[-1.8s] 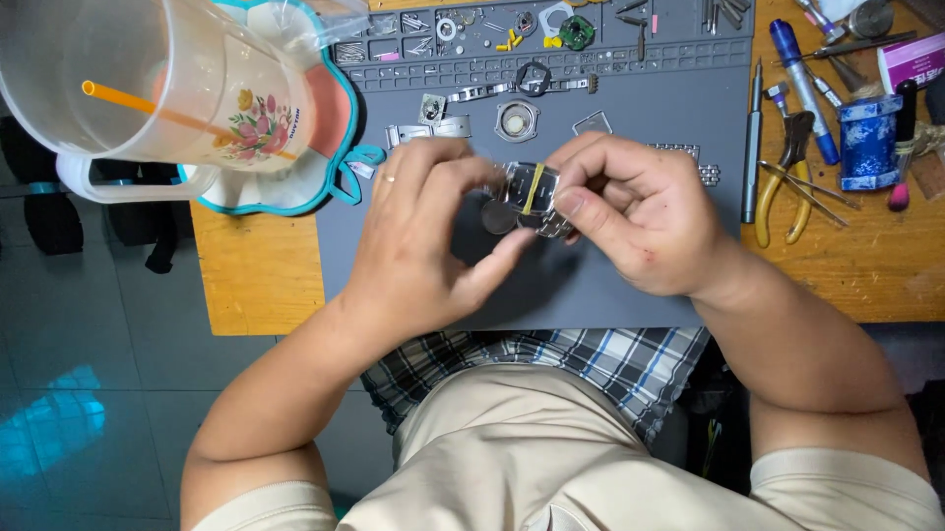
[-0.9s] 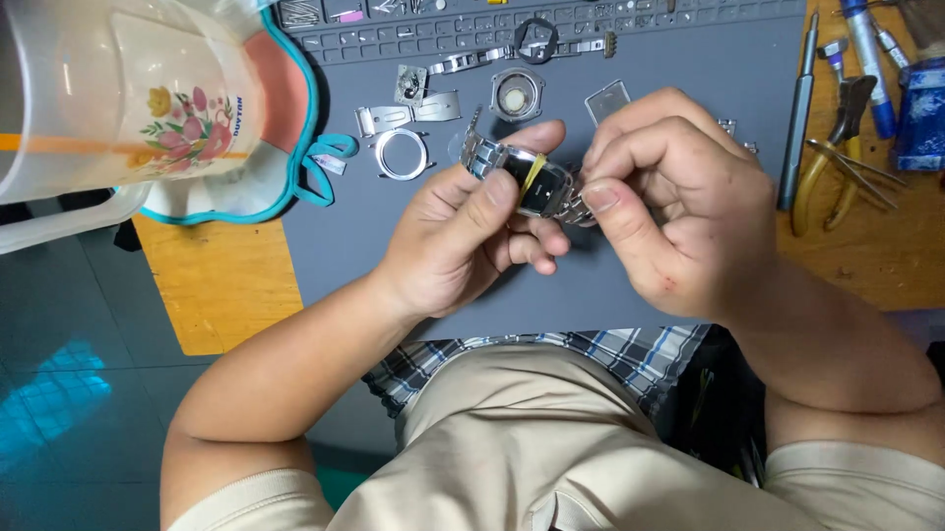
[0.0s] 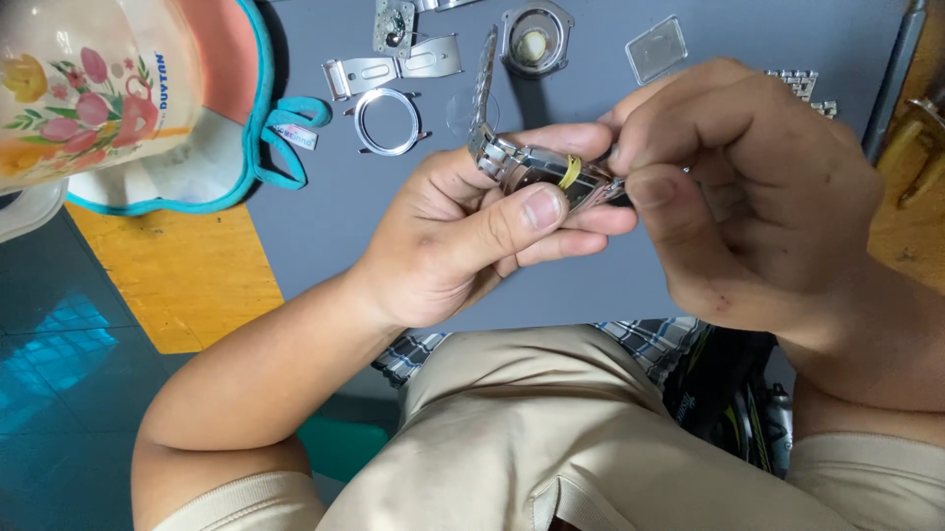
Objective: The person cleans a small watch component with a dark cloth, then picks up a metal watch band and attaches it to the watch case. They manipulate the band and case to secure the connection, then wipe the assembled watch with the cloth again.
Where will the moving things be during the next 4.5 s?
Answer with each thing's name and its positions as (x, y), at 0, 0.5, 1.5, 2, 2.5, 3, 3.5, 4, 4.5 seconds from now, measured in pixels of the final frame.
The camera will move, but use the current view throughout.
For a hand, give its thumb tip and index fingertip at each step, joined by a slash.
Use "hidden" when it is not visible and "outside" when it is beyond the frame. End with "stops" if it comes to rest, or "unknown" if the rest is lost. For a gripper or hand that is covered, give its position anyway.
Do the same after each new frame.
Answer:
steel watch with black dial and yellow rubber band: (563, 176) (567, 179) (568, 178) (561, 167) (565, 172) (538, 139) stops
left hand: (552, 206)/(596, 135) (557, 209)/(604, 147) (557, 207)/(599, 156) (555, 200)/(591, 144) (569, 202)/(594, 155) (533, 172)/(566, 111) (537, 170)/(563, 106) (545, 174)/(568, 110) (547, 174)/(570, 111)
right hand: (655, 169)/(650, 158) (649, 168)/(649, 173) (660, 162)/(667, 157) (652, 162)/(662, 153) (647, 150)/(650, 167) (655, 146)/(657, 163) (641, 139)/(644, 157) (626, 130)/(630, 149) (630, 127)/(629, 145)

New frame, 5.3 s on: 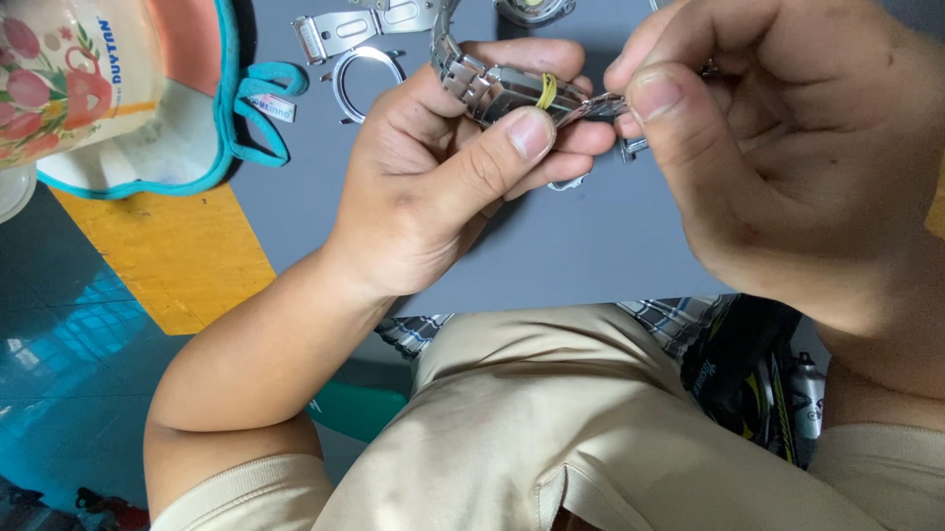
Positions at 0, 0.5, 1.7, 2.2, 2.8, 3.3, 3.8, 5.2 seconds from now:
steel watch with black dial and yellow rubber band: (534, 91) (529, 81) (519, 71) (530, 75) (535, 66) (539, 63) (542, 73) (548, 222)
left hand: (540, 132)/(570, 55) (533, 122)/(563, 48) (510, 85)/(543, 31) (514, 87)/(547, 42) (489, 71)/(562, 37) (490, 70)/(565, 20) (492, 76)/(564, 43) (458, 253)/(475, 144)
right hand: (635, 66)/(633, 89) (644, 50)/(636, 79) (562, 131)/(582, 52) (556, 121)/(578, 40) (566, 108)/outside (567, 113)/(640, 2) (567, 122)/(651, 21) (619, 275)/(640, 168)

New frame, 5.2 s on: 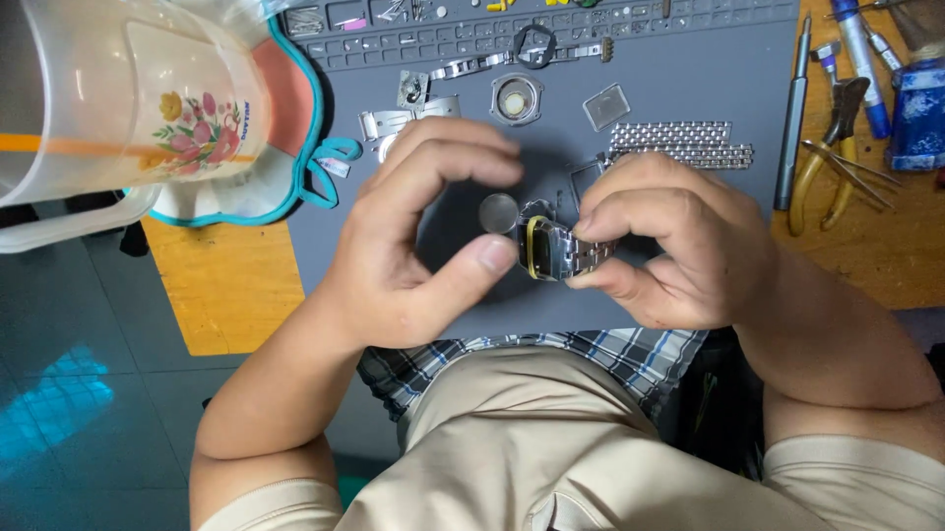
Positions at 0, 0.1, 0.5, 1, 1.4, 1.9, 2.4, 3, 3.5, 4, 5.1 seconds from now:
steel watch with black dial and yellow rubber band: (545, 248) (540, 248) (510, 232) (517, 227) (529, 187) (530, 178) (533, 180) (533, 186) (532, 178) stops
left hand: (507, 245)/(514, 197) (538, 275)/(554, 211) (522, 254)/(546, 232) (535, 267)/(550, 211) (533, 214)/(556, 163) (533, 208)/(566, 150) (534, 216)/(566, 138) (539, 221)/(569, 144) (531, 213)/(564, 143) stops
right hand: (587, 281)/(596, 218) (588, 284)/(586, 227) (565, 249)/(554, 213) (571, 233)/(569, 195) (577, 186)/(576, 167) (589, 166)/(582, 157) (599, 189)/(591, 172) (605, 194)/(595, 177) (595, 185)/(592, 171) (592, 177)/(587, 169) (583, 175)/(582, 175)

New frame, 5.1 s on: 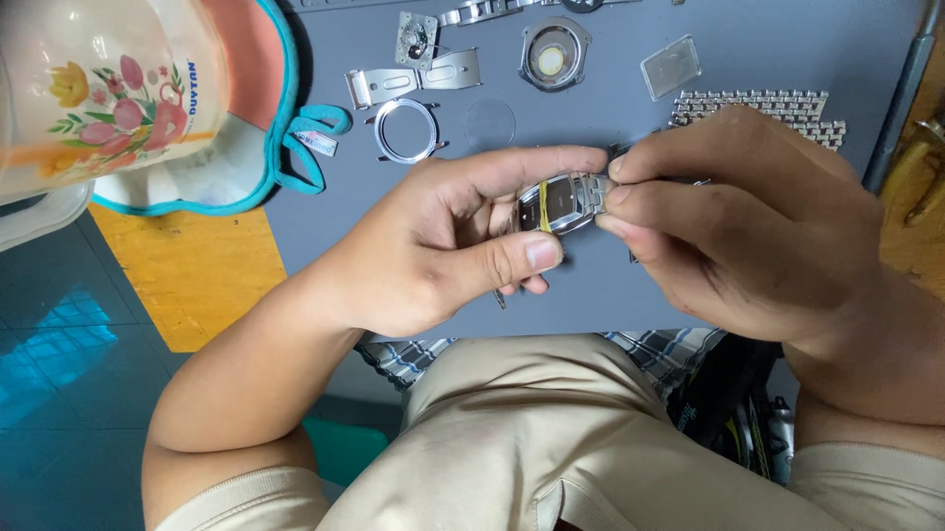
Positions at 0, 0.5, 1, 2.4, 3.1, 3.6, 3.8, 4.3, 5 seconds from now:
steel watch with black dial and yellow rubber band: (554, 204) (553, 200) (550, 205) (558, 276) (541, 268) (561, 269) (562, 269) (566, 269) (576, 273)
left hand: (552, 254)/(593, 160) (552, 251)/(594, 155) (551, 256)/(590, 176) (546, 294)/(572, 238) (534, 284)/(565, 220) (542, 267)/(581, 204) (522, 250)/(581, 206) (511, 250)/(582, 206) (522, 253)/(585, 215)
right hand: (623, 211)/(620, 206) (620, 206)/(617, 201) (616, 210)/(616, 206) (598, 261)/(610, 253) (594, 259)/(611, 244) (599, 251)/(612, 251) (596, 252)/(611, 256) stops

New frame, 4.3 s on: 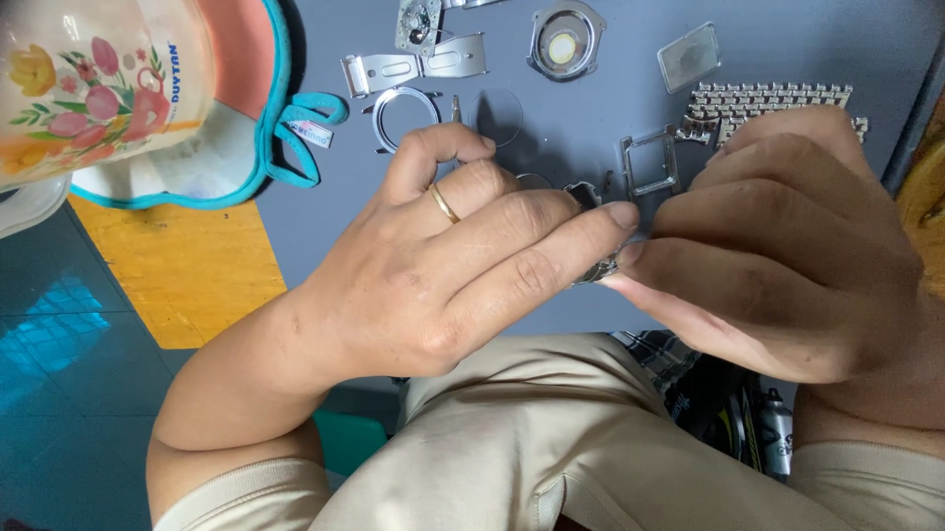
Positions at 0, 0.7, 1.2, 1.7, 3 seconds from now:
steel watch with black dial and yellow rubber band: (595, 271) (606, 276) (607, 278) (605, 278) (576, 231)
left hand: (540, 253)/(618, 202) (553, 257)/(622, 213) (548, 256)/(624, 213) (549, 252)/(624, 210) (566, 232)/(577, 205)
right hand: (619, 254)/(640, 256) (617, 256)/(638, 261) (616, 257)/(633, 258) (612, 251)/(633, 258) (612, 222)/(618, 222)

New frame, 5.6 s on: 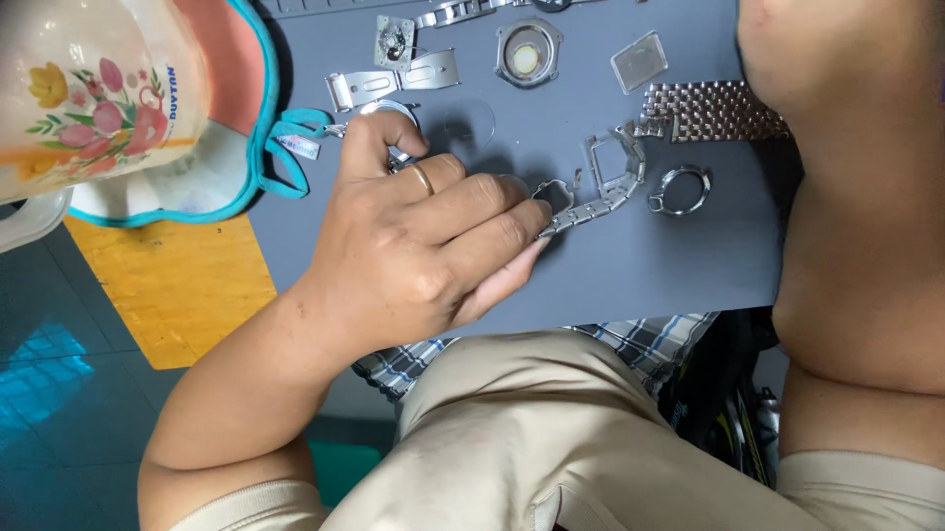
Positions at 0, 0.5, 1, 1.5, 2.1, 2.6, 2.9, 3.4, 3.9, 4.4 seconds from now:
steel watch with black dial and yellow rubber band: (564, 220) (557, 216) (543, 227) (542, 228) (540, 227) (557, 121) (554, 119) (552, 117) (549, 116) (556, 106)
left hand: (540, 224)/(539, 206) (535, 207)/(528, 200) (526, 194)/(514, 208) (528, 191)/(498, 222) (526, 190)/(502, 218) (524, 203)/(515, 214) (528, 209)/(515, 214) (526, 207)/(519, 213) (524, 207)/(514, 209) (518, 199)/(500, 214)
right hand: (807, 4)/(801, 30) (603, 220)/(603, 230) (549, 226)/(564, 223) (552, 224)/(561, 225) (553, 214)/(555, 225) (560, 245)/(543, 240) (559, 225)/(556, 228) (553, 214)/(555, 233) (556, 209)/(547, 231) (555, 233)/(535, 235)

